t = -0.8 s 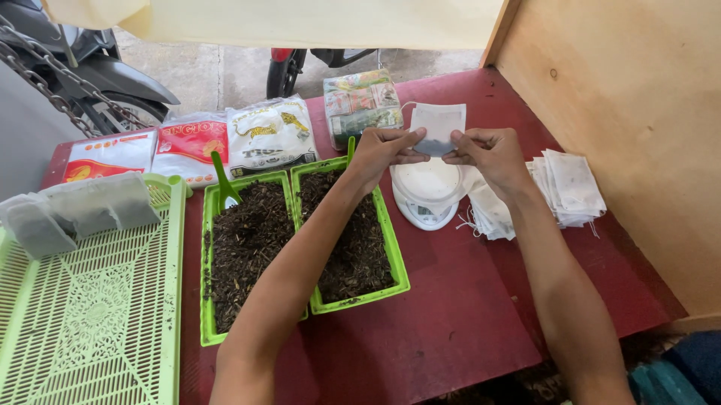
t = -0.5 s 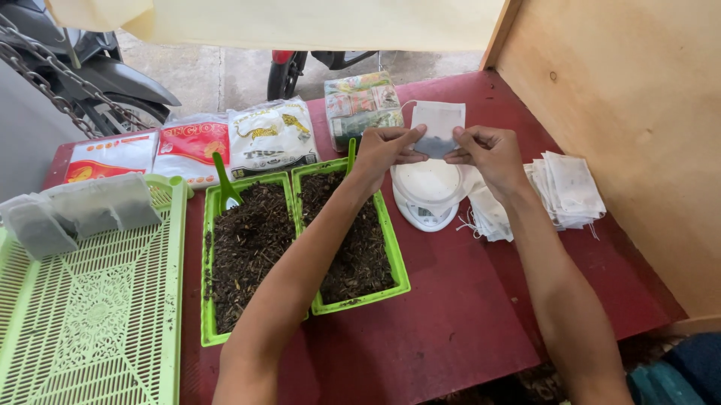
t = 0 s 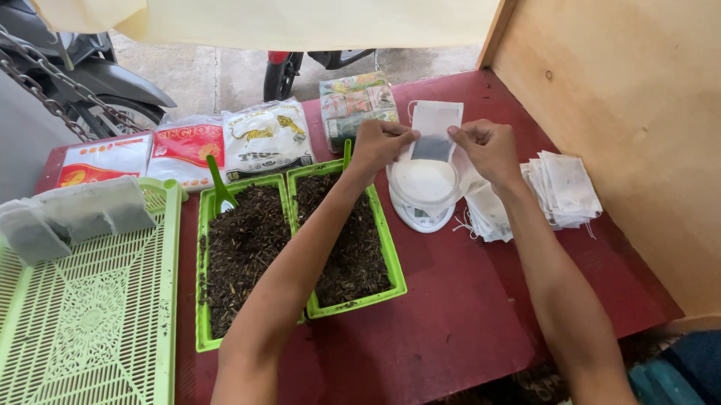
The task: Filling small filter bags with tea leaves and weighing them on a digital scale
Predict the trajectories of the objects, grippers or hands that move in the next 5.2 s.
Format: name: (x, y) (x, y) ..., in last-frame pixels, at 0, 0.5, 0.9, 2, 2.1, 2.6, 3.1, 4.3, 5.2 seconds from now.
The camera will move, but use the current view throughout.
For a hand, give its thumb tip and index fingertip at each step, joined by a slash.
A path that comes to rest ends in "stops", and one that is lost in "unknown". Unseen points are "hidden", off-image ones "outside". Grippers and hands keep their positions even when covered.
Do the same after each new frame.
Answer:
white filter bag with tea leaves: (435, 132) (432, 139) (427, 139) (427, 135) (427, 135) (427, 135) (427, 135) (425, 137) (418, 147)
left hand: (418, 131)/(413, 130) (411, 138)/(407, 137) (412, 135)/(410, 135) (398, 150)/(396, 134) (397, 150)/(395, 134) (395, 152)/(396, 142) (395, 146)/(393, 138) (409, 131)/(407, 126) (421, 137)/(417, 136)
right hand: (449, 126)/(454, 132) (446, 136)/(451, 141) (452, 137)/(455, 133) (433, 220)/(433, 149) (433, 221)/(434, 147) (434, 221)/(430, 145) (447, 212)/(444, 147) (441, 130)/(443, 124) (425, 152)/(431, 142)

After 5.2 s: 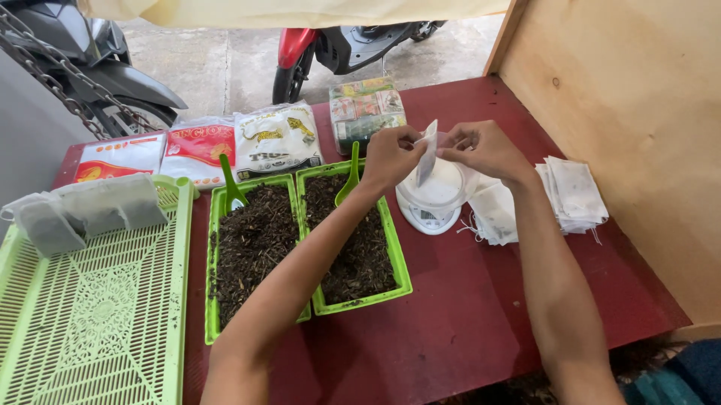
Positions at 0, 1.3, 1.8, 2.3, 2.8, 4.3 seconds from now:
white filter bag with tea leaves: (427, 152) (430, 147) (429, 137) (439, 156) (435, 173) (433, 174)
left hand: (430, 142)/(425, 141) (426, 151)/(422, 149) (417, 134)/(413, 143) (427, 164)/(421, 158) (424, 174)/(415, 171) (425, 184)/(422, 174)
right hand: (434, 156)/(440, 148) (434, 152)/(432, 141) (445, 133)/(446, 145) (452, 157)/(463, 163) (447, 172)/(455, 174) (442, 182)/(445, 176)

